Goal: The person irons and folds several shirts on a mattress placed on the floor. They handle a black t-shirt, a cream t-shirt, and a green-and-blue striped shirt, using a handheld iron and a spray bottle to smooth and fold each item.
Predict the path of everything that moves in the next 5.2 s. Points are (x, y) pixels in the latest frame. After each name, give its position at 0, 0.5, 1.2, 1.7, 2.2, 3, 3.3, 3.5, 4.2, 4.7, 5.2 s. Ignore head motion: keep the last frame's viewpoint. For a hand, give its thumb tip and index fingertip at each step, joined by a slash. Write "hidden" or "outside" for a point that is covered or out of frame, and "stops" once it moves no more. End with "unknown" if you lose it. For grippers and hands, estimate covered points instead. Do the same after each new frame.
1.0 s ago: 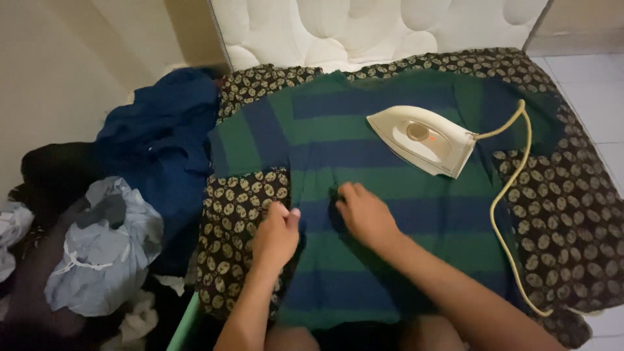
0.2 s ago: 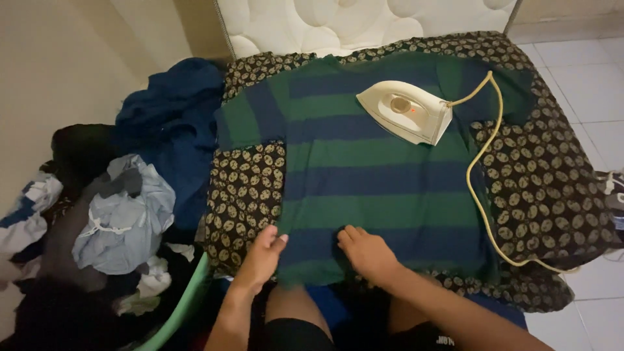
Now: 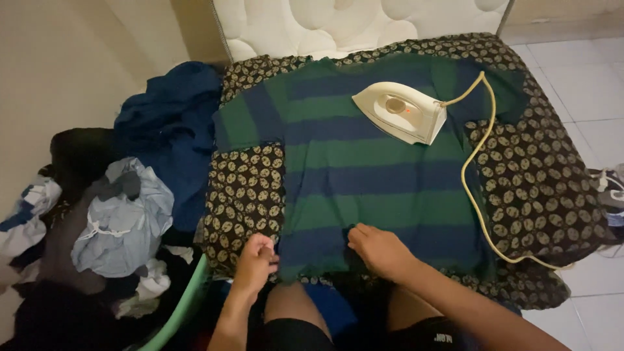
cream corded clothes iron: (403, 111) (403, 111) (403, 111) (403, 111) (373, 112) (337, 209) (333, 148) (328, 199) (422, 227) (459, 200) (487, 282)
green-and-blue striped shirt: (376, 168) (371, 170) (365, 176) (368, 166) stops
left hand: (268, 245)/(274, 247) (279, 247)/(276, 256) (274, 248)/(272, 269) (272, 204)/(266, 230) (274, 160)/(273, 168) (252, 204)/(255, 209) (278, 232)/(271, 241) (271, 237)/(270, 252) (337, 211)/(328, 187) (332, 224)/(325, 197) (331, 225)/(323, 198)
right hand: (352, 247)/(361, 249) (361, 265)/(365, 259) (488, 252)/(491, 257) (458, 180)/(471, 176) (356, 103)/(371, 95) (323, 212)/(340, 193) (314, 143)/(331, 134) (310, 202)/(332, 189) (416, 225)/(433, 217) (449, 187)/(477, 194) (481, 254)/(493, 255)

